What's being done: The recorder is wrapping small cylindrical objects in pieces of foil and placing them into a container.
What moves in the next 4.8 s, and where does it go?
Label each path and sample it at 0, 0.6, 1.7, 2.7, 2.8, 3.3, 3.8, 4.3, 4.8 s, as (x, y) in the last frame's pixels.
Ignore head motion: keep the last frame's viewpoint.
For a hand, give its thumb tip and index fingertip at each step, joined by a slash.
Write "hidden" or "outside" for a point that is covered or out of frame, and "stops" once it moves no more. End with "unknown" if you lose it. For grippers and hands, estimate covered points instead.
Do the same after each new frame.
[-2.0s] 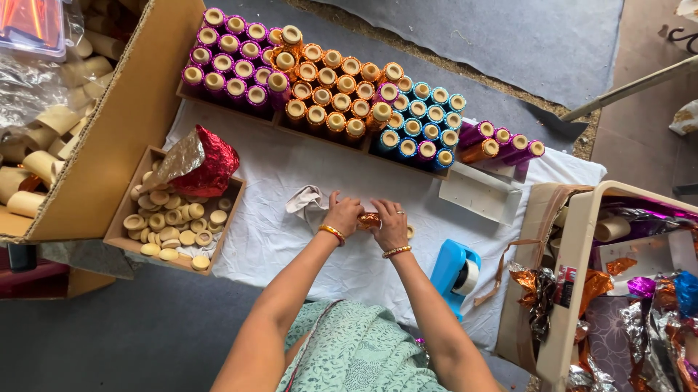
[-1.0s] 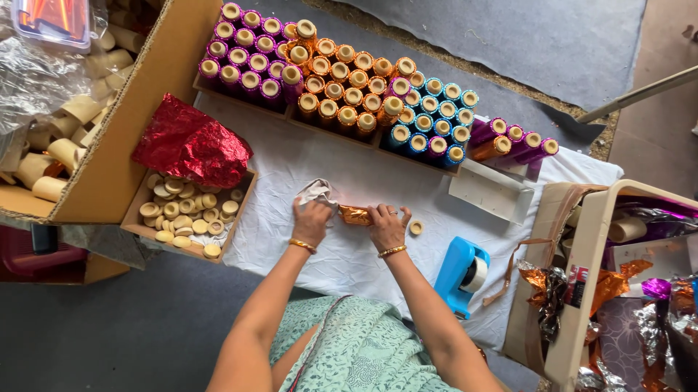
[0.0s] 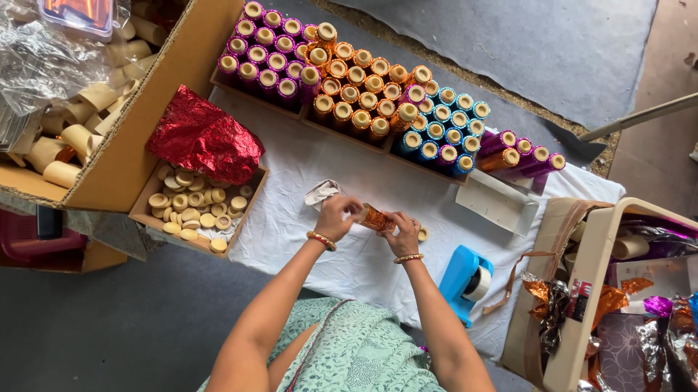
left hand: (359, 220)/(360, 208) (369, 215)/(368, 212) (377, 237)/(377, 204) (369, 228)/(373, 217) (369, 231)/(372, 220) (364, 232)/(373, 213) stops
right hand: (376, 232)/(382, 213) (376, 234)/(382, 214) (378, 231)/(387, 213) (374, 235)/(377, 218) (373, 228)/(375, 220) (387, 242)/(393, 225) (463, 313)/(464, 313) (462, 323)/(477, 326) (455, 327)/(466, 330)

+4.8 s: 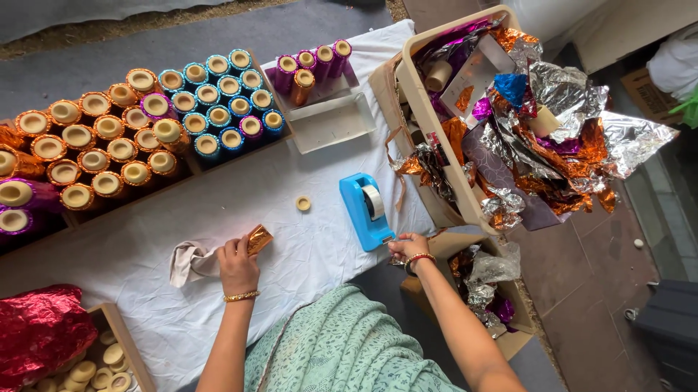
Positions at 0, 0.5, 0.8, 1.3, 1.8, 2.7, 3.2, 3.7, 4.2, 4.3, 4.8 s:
orange foil-wrapped cylinder: (255, 242) (258, 239) (258, 237) (258, 239) (260, 240) (261, 237) (260, 237) (263, 236) (255, 241) (252, 243) (255, 222)
left hand: (255, 257)/(246, 236) (253, 255)/(243, 235) (253, 255)/(244, 235) (251, 257)/(246, 239) (253, 256)/(247, 239) (254, 257)/(238, 236) (255, 257)/(245, 241) (254, 255)/(251, 241) (249, 249)/(238, 235) (243, 247)/(220, 227) (260, 247)/(246, 226)
right hand: (390, 243)/(400, 236) (392, 258)/(393, 252) (322, 249)/(323, 242) (249, 235)/(248, 233) (255, 233)/(236, 223) (260, 243)/(245, 224) (257, 240)/(254, 230) (259, 234)/(252, 229) (252, 246)/(242, 239) (253, 243)/(244, 238) (258, 234)/(247, 217)

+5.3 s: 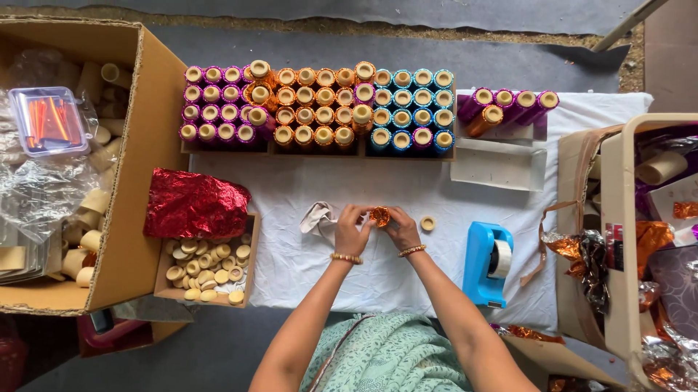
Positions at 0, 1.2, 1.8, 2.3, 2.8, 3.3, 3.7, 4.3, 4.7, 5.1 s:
orange foil-wrapped cylinder: (380, 217) (404, 171) stops
small white rag: (317, 219) (317, 219) (317, 219) (317, 219) (317, 219) (313, 215) (337, 233) (344, 231) (344, 225) (337, 230)
round wooden cap: (428, 223) (428, 223) (428, 223) (428, 223) (420, 228) (383, 227) hidden hidden hidden hidden
left hand: (370, 219)/(372, 205) (351, 257)/(331, 233) (354, 267)/(332, 240) (381, 332)/(405, 336) (264, 377)/(276, 362) (328, 235)/(321, 209) (336, 232)/(338, 220) (337, 223)/(346, 219) (339, 218)/(345, 209) (339, 207)/(355, 214)
right hand: (378, 224)/(381, 207) (402, 179)/(415, 165) (400, 180)/(415, 166) (415, 184)/(423, 170) (414, 232)/(421, 221) (388, 230)/(390, 227) (350, 230)/(348, 229) (332, 234)/(332, 224) (333, 233)/(334, 224) (326, 247)/(325, 234)

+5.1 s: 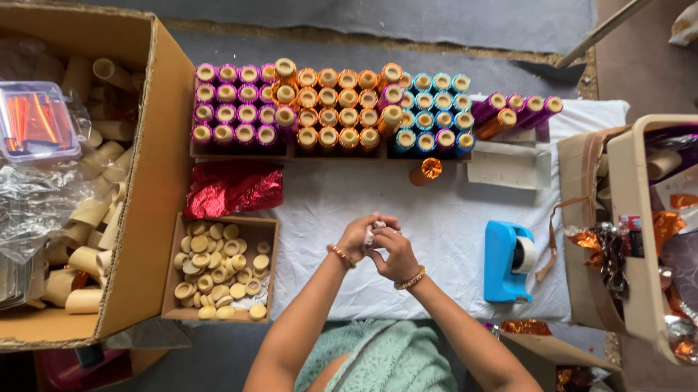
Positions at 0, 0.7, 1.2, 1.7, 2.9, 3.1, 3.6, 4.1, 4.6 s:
small white rag: (374, 233) (374, 217) (372, 224) (384, 232) (377, 219) (378, 219) (371, 220) (380, 231) (386, 243)
round wooden cap: hidden hidden hidden hidden hidden hidden (411, 213) (389, 228) (371, 234)
left hand: (375, 210)/(390, 216) (371, 203)/(391, 203) (368, 206)/(383, 202) (374, 207)/(377, 197) (365, 209)/(383, 200) (369, 213)/(383, 209) (364, 210)/(369, 210) (383, 230)/(380, 223) (384, 226)/(384, 221)
right hand: (371, 250)/(371, 237) (374, 238)/(372, 226) (377, 242)/(372, 228) (379, 231)/(377, 218) (380, 235)/(374, 224) (384, 221)/(381, 206) (386, 215)/(387, 199) (393, 217)/(387, 209) (391, 226)/(388, 211)

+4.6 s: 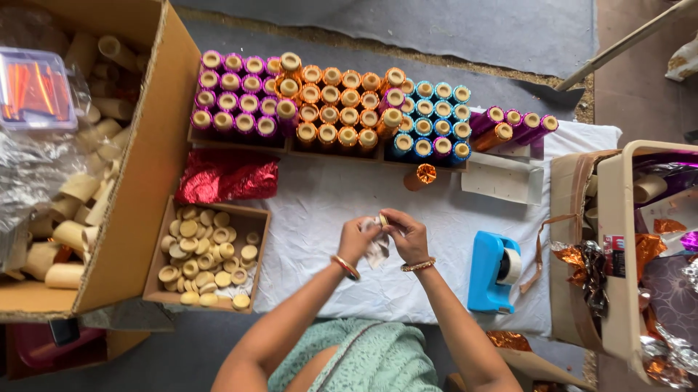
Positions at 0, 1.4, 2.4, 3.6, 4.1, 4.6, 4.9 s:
small white rag: (376, 243) (371, 235) (369, 229) (360, 234) (376, 231) (357, 213) (370, 208)
round wooden cap: (383, 220) (386, 219) hidden (359, 236) (372, 229) (385, 222) (380, 220)
left hand: (377, 226)/(377, 221) (378, 222)/(380, 216) (360, 213)/(378, 210) (367, 217)/(385, 219) (377, 216)/(389, 222) (341, 196)/(346, 193) (370, 200)/(366, 190)
right hand: (384, 226)/(383, 211) (386, 228)/(385, 211) (368, 244)/(369, 239) (361, 247)/(363, 243) (371, 250)/(372, 239) (396, 224)/(391, 220) (383, 227)/(386, 217)

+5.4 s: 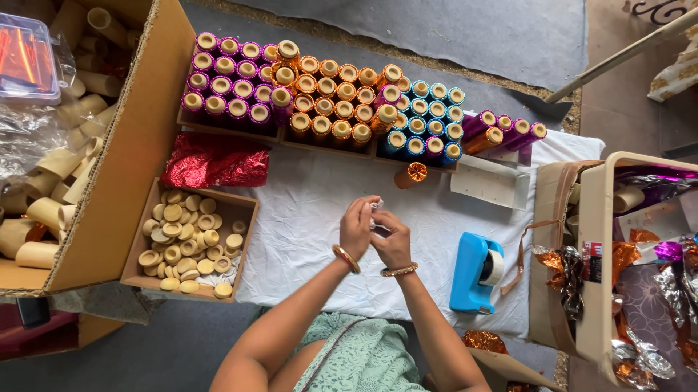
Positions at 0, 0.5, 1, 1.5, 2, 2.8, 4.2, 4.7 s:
small white rag: (374, 210) (365, 206) (368, 220) (368, 229) (383, 215) (374, 225) (346, 222) (346, 222)
left hand: (365, 202)/(375, 197) (361, 207)/(368, 198) (358, 215)/(366, 212) (363, 214)/(372, 215) (374, 228)/(384, 223) (369, 229)/(374, 224) unknown
right hand: (368, 226)/(370, 211) (366, 223)/(367, 210) (374, 228)/(371, 215) (378, 226)/(383, 207) (392, 222)/(383, 214) (384, 227)/(378, 218) (377, 202)/(375, 197) (370, 200)/(371, 200)

